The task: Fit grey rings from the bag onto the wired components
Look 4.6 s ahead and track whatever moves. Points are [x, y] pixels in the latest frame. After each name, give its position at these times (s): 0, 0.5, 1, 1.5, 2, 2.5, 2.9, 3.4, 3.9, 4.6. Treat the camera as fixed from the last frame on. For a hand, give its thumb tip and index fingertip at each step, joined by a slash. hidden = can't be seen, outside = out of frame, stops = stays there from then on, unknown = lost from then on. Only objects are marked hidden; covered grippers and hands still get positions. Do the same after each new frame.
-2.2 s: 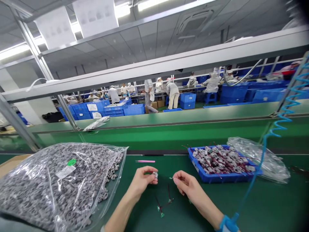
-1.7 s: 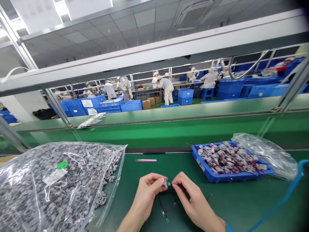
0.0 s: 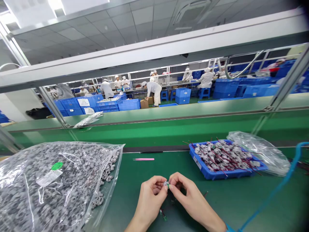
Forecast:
grey plastic ring: [166, 184] [167, 184] [183, 167] [207, 159] hidden hidden hidden hidden hidden hidden
small green board with wires: [168, 184] [168, 184] [184, 167] [207, 159] hidden hidden hidden hidden hidden hidden
grey plastic ring: hidden hidden hidden hidden hidden [118, 173] [161, 175] [164, 181] stops
small green board with wires: hidden hidden [197, 205] [197, 205] [181, 193] [164, 187] [169, 182] [166, 183] stops
left hand: [169, 185]/[169, 183] [170, 186]/[171, 184] [162, 181]/[160, 173] [105, 173]/[108, 171] [98, 176]/[105, 174] [119, 175]/[122, 170] [165, 174]/[163, 169] [169, 182]/[167, 176] stops
right hand: [170, 183]/[173, 190] [170, 183]/[171, 191] [191, 167]/[190, 171] [210, 163]/[208, 166] [184, 190]/[187, 198] [165, 184]/[170, 192] [169, 179]/[172, 184] [166, 180]/[172, 187] [166, 181]/[172, 188] [167, 179]/[170, 186]

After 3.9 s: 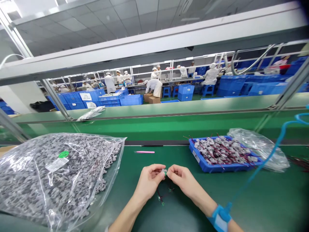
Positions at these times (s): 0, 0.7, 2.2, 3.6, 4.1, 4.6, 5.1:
small green board with wires: [170, 189] [170, 189] [170, 189] [163, 173] [168, 168] [166, 168] [167, 172]
left hand: [170, 173]/[167, 169] [169, 172]/[167, 168] [162, 168]/[165, 165] [116, 158]/[121, 157] [167, 168]/[166, 164] [165, 166]/[165, 164] [169, 168]/[168, 168]
right hand: [165, 171]/[171, 178] [166, 170]/[170, 176] [208, 137]/[208, 141] [167, 172]/[169, 179] [169, 167]/[170, 173] [168, 168]/[170, 173] [166, 173]/[170, 180]

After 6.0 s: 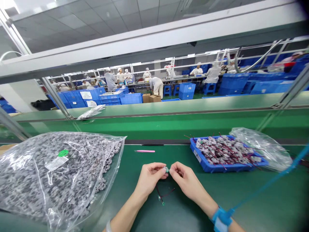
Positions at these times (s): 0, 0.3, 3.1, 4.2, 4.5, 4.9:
grey plastic ring: hidden hidden [128, 161] [156, 159] hidden hidden
left hand: [170, 168]/[168, 167] [169, 170]/[168, 166] [135, 160]/[137, 157] [163, 159]/[161, 157] [213, 152]/[213, 153] [230, 149]/[234, 144]

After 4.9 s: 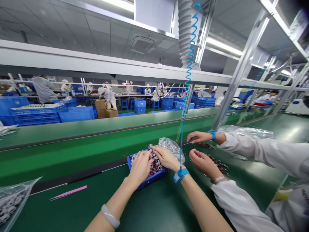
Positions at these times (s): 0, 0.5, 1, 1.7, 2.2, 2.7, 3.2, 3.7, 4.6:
left hand: [151, 159]/[153, 155] [151, 162]/[153, 161] [151, 163]/[153, 159] [152, 162]/[154, 157] [152, 162]/[154, 161] [152, 162]/[153, 161] [152, 163]/[153, 162] [148, 163]/[152, 160] [135, 164]/[138, 162]
right hand: [155, 151]/[150, 147] [155, 154]/[150, 150] [149, 145]/[146, 143] [153, 145]/[149, 148] [154, 153]/[150, 150] [157, 147]/[151, 144] [154, 152]/[151, 148] [153, 158]/[149, 153] [153, 155]/[149, 153]

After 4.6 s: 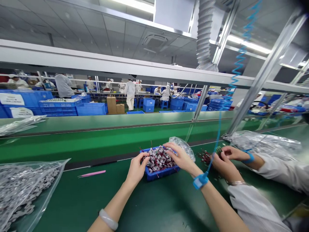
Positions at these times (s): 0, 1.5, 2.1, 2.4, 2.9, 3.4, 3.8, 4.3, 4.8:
grey plastic ring: hidden [79, 190] [87, 190] [102, 182] [107, 190] [108, 192] stops
small green board with wires: hidden [94, 231] [99, 215] [111, 194] stops
left hand: [149, 157]/[151, 156] [81, 186]/[85, 182] [87, 184]/[93, 182] [104, 181]/[105, 176] [108, 191]/[110, 186] [111, 191]/[111, 187] [112, 192]/[112, 188] [112, 191]/[113, 187] [111, 195]/[112, 190]
right hand: [166, 151]/[161, 149] [124, 185]/[123, 186] [101, 210]/[102, 218] [110, 191]/[111, 196] [111, 190]/[110, 192] [110, 192]/[114, 189] [112, 189]/[116, 189] [113, 190]/[113, 191] [114, 193]/[114, 197]

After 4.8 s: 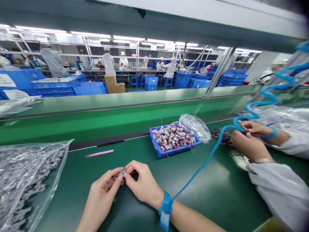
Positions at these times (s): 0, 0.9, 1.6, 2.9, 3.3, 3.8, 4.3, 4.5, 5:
grey plastic ring: hidden hidden hidden hidden [115, 165] [121, 171] stops
small green board with wires: [115, 200] [115, 200] [115, 200] [118, 180] [123, 169] stops
left hand: [124, 176]/[123, 170] [122, 177]/[122, 167] [120, 177]/[123, 173] [42, 184]/[54, 178] [117, 165]/[117, 159] [124, 172]/[122, 166] [124, 173]/[125, 168] [123, 173]/[125, 169] [125, 176]/[124, 170]
right hand: [126, 174]/[127, 178] [187, 141]/[184, 144] [188, 147]/[178, 147] [121, 180]/[119, 187] [123, 171]/[126, 174] [124, 171]/[128, 174] [128, 170]/[129, 175] [127, 170]/[128, 175] [128, 172]/[127, 174]

